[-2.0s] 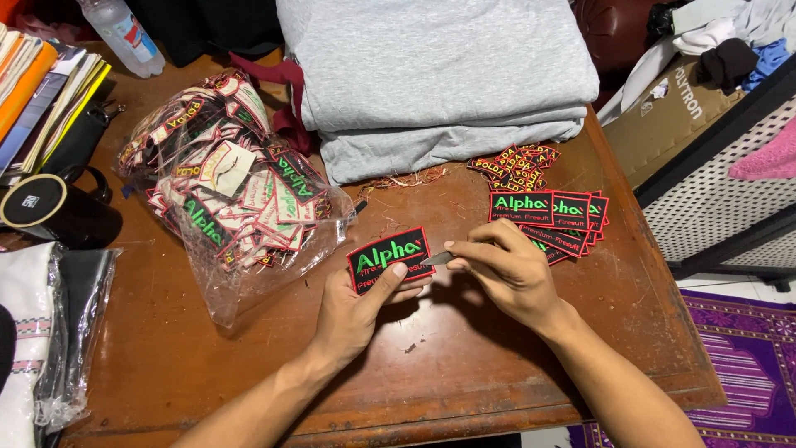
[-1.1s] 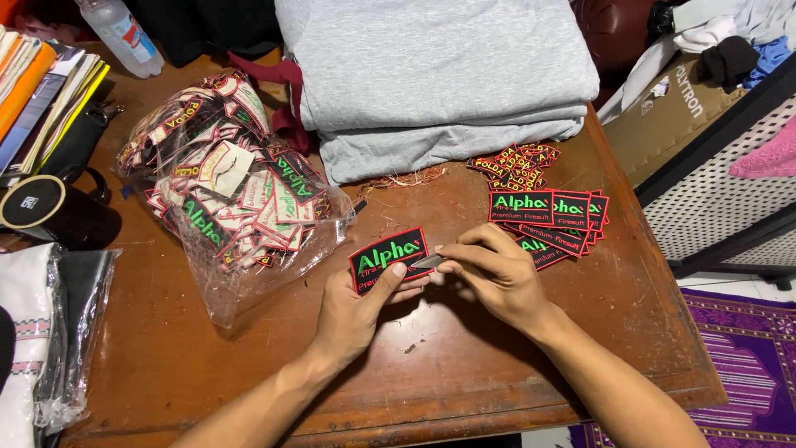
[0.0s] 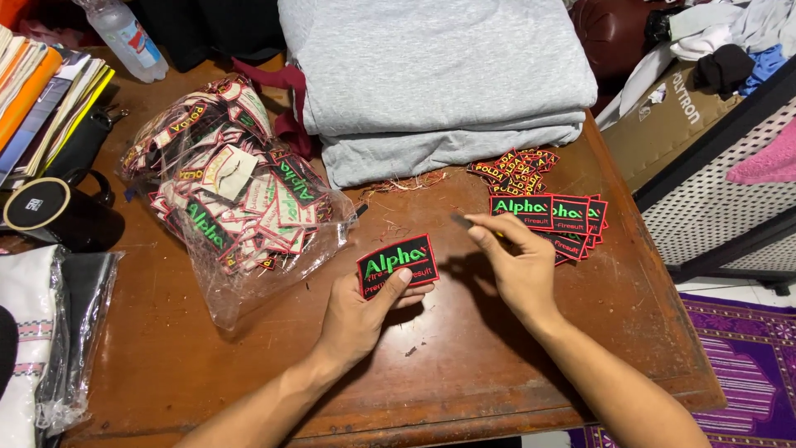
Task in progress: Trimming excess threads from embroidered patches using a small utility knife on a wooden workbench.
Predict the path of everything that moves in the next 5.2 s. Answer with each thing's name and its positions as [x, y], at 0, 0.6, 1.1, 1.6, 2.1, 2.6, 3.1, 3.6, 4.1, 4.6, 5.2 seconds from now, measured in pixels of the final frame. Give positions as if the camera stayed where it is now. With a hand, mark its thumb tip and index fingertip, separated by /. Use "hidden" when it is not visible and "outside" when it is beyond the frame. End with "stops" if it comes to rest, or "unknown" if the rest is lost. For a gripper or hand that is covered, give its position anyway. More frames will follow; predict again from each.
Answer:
yellow-handled thread snips: [480, 228] [470, 240] [457, 256] [463, 249] [459, 249] [474, 253] [473, 250] [469, 273] [459, 272] [460, 265] [471, 250]
left hand: [412, 272]/[421, 269] [408, 270]/[418, 267] [408, 267]/[418, 265] [410, 268]/[420, 267] [411, 272]/[420, 269] [403, 268]/[412, 262] [406, 270]/[418, 262] [403, 268]/[413, 263] [404, 270]/[415, 262] [396, 267]/[416, 258] [396, 263]/[414, 258]
right hand: [472, 227]/[468, 217] [469, 244]/[461, 236] [456, 256]/[451, 249] [463, 249]/[456, 241] [453, 257]/[449, 237] [468, 261]/[464, 247] [465, 259]/[464, 236] [452, 276]/[445, 262] [445, 275]/[441, 265] [446, 274]/[441, 257] [463, 248]/[455, 238]

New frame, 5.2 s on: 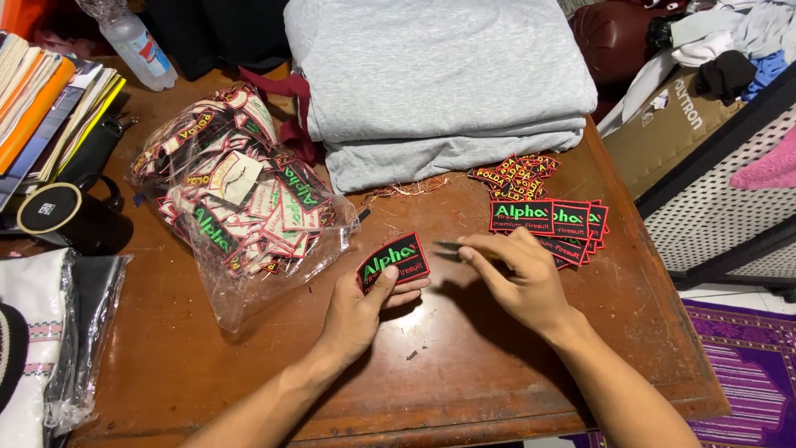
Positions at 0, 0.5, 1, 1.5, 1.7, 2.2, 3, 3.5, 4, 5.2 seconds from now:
black Alpha patch with red border: [393, 264] [392, 266] [397, 271] [401, 277] [401, 278] [392, 266] [402, 277] [395, 271] [396, 271] [387, 264]
yellow-handled thread snips: [471, 254] [460, 267] [460, 273] [460, 277] [460, 278] [486, 246] [464, 280] [471, 279] stops
left hand: [398, 267]/[416, 262] [403, 270]/[420, 265] [410, 278]/[429, 272] [413, 285]/[434, 280] [412, 285]/[431, 279] [401, 273]/[419, 268] [412, 283]/[431, 280] [404, 277]/[424, 272] [406, 279]/[426, 274] [398, 269]/[414, 264]
right hand: [463, 252]/[456, 242] [450, 280]/[452, 256] [453, 290]/[456, 275] [453, 287]/[455, 282] [453, 287]/[454, 284] [474, 249]/[478, 239] [453, 288]/[450, 281] [462, 289]/[463, 275] [460, 290]/[459, 278] [459, 283]/[459, 269]

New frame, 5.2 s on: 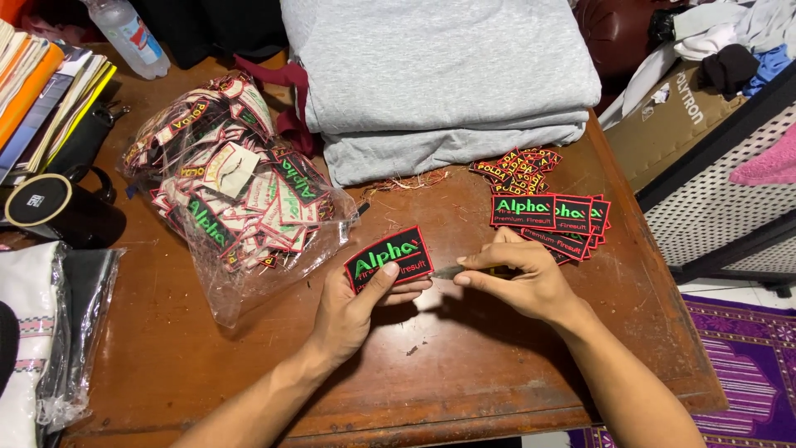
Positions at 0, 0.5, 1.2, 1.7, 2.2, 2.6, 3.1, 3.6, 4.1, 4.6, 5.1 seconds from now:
black Alpha patch with red border: [388, 260] [387, 260] [392, 263] [392, 264] [392, 264] [382, 255] [398, 266] [406, 307] [413, 299] [415, 307] [406, 314]
yellow-handled thread snips: [473, 269] [477, 267] [468, 273] [468, 274] [473, 267] [474, 250] [471, 262] [465, 280] [483, 247] [467, 256] [462, 256]
left hand: [399, 266]/[416, 260] [398, 266]/[415, 259] [404, 269]/[422, 265] [403, 271]/[421, 264] [404, 270]/[422, 265] [394, 260]/[407, 250] [405, 270]/[399, 268] [428, 290]/[433, 284] [401, 269]/[408, 259] [419, 275]/[426, 252] [414, 276]/[419, 262]
right hand: [460, 279]/[460, 265] [467, 280]/[470, 260] [456, 283]/[455, 270] [455, 286]/[455, 271] [461, 278]/[462, 258] [460, 264]/[462, 238] [429, 273]/[439, 269] [428, 294]/[434, 291] [468, 253]/[458, 222] [455, 270]/[448, 241] [456, 274]/[446, 251]

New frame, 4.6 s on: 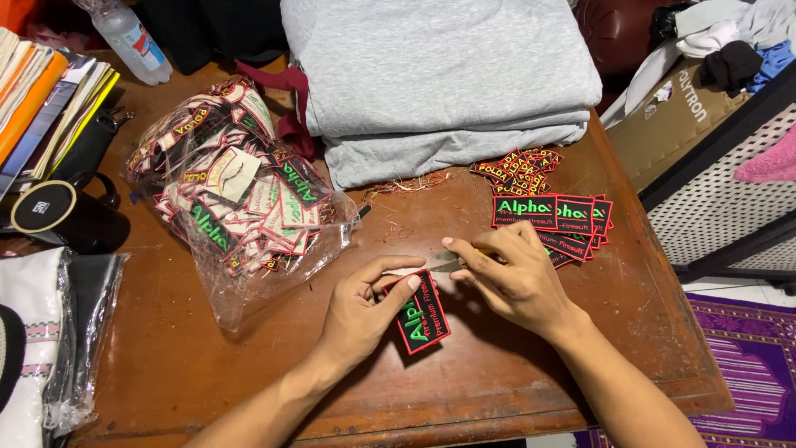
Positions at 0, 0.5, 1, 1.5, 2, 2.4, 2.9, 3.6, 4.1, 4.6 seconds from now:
black Alpha patch with red border: [417, 311] [408, 318] [406, 325] [420, 336] [422, 338] [427, 333] [428, 332] [431, 335] stops
yellow-handled thread snips: [468, 259] [463, 260] [463, 268] [465, 279] [461, 281] [461, 287] stops
left hand: [420, 279]/[427, 256] [415, 280]/[420, 265] [425, 282]/[431, 271] [424, 292]/[427, 290] [421, 293]/[424, 291] [422, 290]/[425, 288] [422, 287]/[424, 285] [420, 291]/[422, 291] stops
right hand: [456, 273]/[448, 245] [458, 277]/[447, 255] [459, 285]/[444, 266] [460, 294]/[443, 278] [459, 296]/[443, 280] [455, 298]/[437, 284] [453, 294]/[436, 290] [448, 290]/[471, 310] [445, 292]/[452, 310] [445, 294]/[463, 312]

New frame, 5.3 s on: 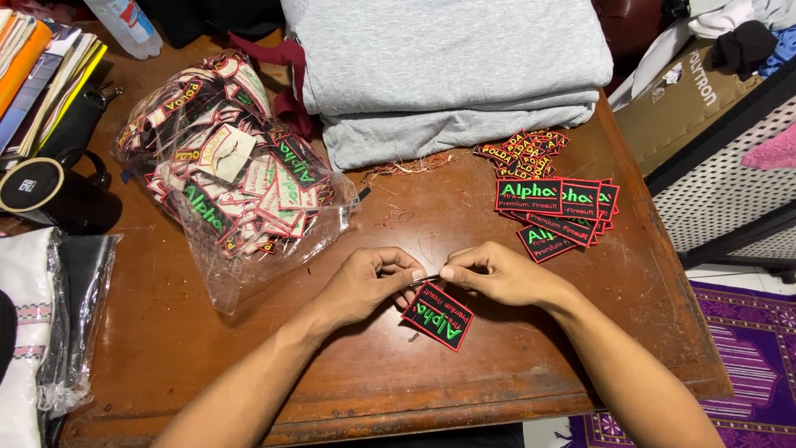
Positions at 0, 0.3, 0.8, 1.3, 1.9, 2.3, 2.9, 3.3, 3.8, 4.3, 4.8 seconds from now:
black Alpha patch with red border: [438, 316] [439, 316] [439, 316] [430, 303] [415, 303] [407, 306] [406, 306] [404, 307] [402, 311] stops
yellow-handled thread snips: [453, 273] [453, 273] [455, 274] [439, 263] [445, 250] [445, 250] [459, 246] [458, 250] [456, 254] stops
left hand: [421, 275]/[423, 276] [421, 277]/[424, 278] [420, 277]/[422, 276] [402, 275]/[422, 261] [420, 268]/[423, 263] [421, 270]/[419, 270] [425, 268]/[425, 267] [422, 270]/[422, 271] [427, 274]/[425, 274] stops
right hand: [440, 275]/[473, 292] [441, 277]/[464, 296] [441, 279]/[446, 294] [440, 268]/[437, 261] [447, 257]/[441, 249] [448, 255]/[444, 248] [463, 251]/[456, 240] [462, 257]/[454, 245] [461, 263]/[447, 250] [460, 263]/[446, 255] [461, 263]/[449, 257]

